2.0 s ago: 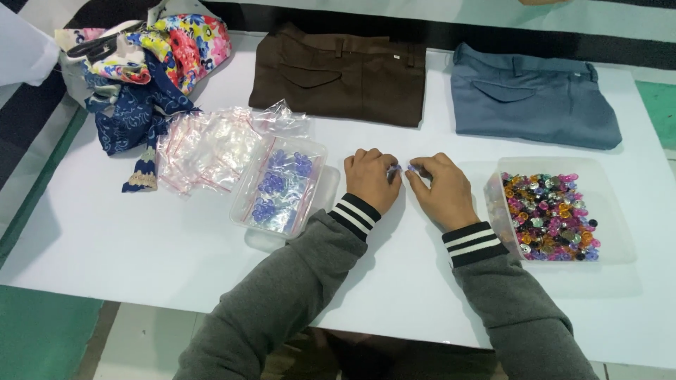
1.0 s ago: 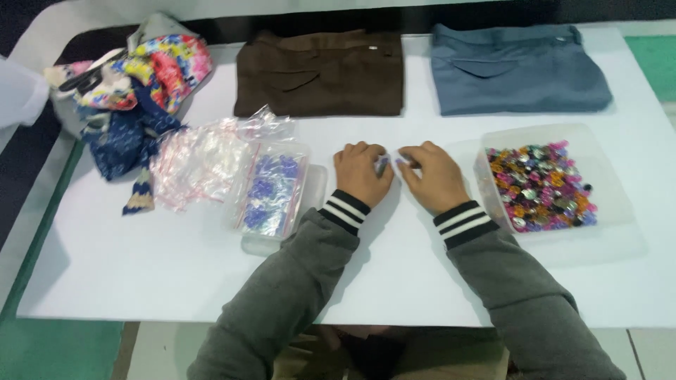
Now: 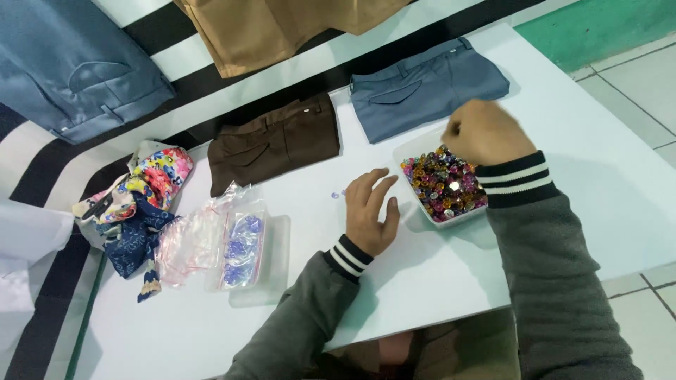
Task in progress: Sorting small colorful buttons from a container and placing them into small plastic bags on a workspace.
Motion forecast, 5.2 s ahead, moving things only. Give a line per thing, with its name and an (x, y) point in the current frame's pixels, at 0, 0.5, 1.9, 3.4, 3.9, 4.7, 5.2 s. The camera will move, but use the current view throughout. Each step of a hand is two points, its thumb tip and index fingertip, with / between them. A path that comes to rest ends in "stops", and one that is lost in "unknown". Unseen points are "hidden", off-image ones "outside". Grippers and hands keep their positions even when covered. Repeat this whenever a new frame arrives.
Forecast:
left hand: (391, 197)/(395, 177) (393, 183)/(402, 170) (430, 153)/(432, 134) (420, 151)/(422, 141) (418, 155)/(424, 150) stops
right hand: (441, 139)/(446, 146) (452, 156)/(448, 155) (441, 132)/(439, 136) (422, 132)/(426, 142) (459, 151)/(461, 150) (449, 151)/(445, 147) (449, 147)/(447, 143)

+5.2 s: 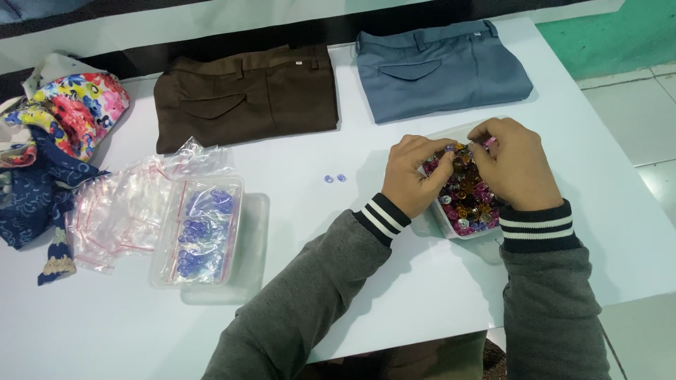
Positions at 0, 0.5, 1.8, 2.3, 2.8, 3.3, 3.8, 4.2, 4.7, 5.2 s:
translucent purple button: (450, 149) (437, 144) (335, 198) (330, 195) (339, 197) stops
translucent purple button: hidden (474, 124) (344, 194) (342, 192) (345, 192) stops
left hand: (450, 153)/(457, 147) (437, 151)/(440, 142) (335, 204)/(331, 195) (333, 201)/(328, 191) (340, 207)/(331, 233) (360, 230)/(353, 254) (482, 167)/(497, 143) (459, 173)/(463, 164) (460, 169)/(457, 166) (454, 159)/(450, 162)
right hand: (474, 147)/(472, 142) (473, 131)/(464, 121) (338, 199)/(339, 192) (344, 202)/(339, 189) (366, 204)/(380, 225) (451, 179)/(474, 219) (520, 149)/(512, 149) (495, 184)/(480, 175) (477, 175)/(473, 163) (485, 164)/(480, 154)

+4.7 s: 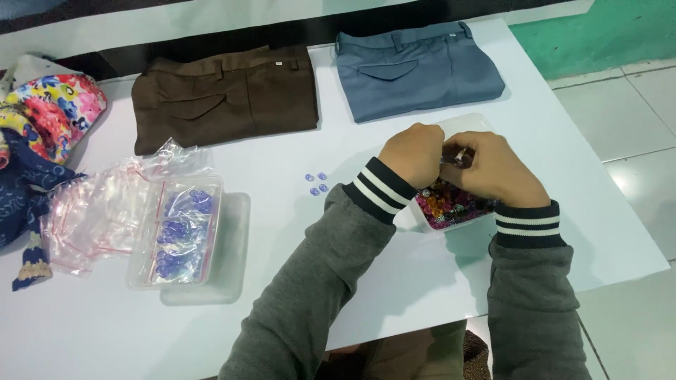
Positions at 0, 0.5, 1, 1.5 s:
left hand: (428, 163)/(426, 161) (423, 154)/(420, 157) (423, 150)/(421, 152) (439, 129)/(441, 117)
right hand: (442, 169)/(439, 157) (451, 158)/(447, 149) (464, 154)/(451, 144) (449, 142)/(479, 85)

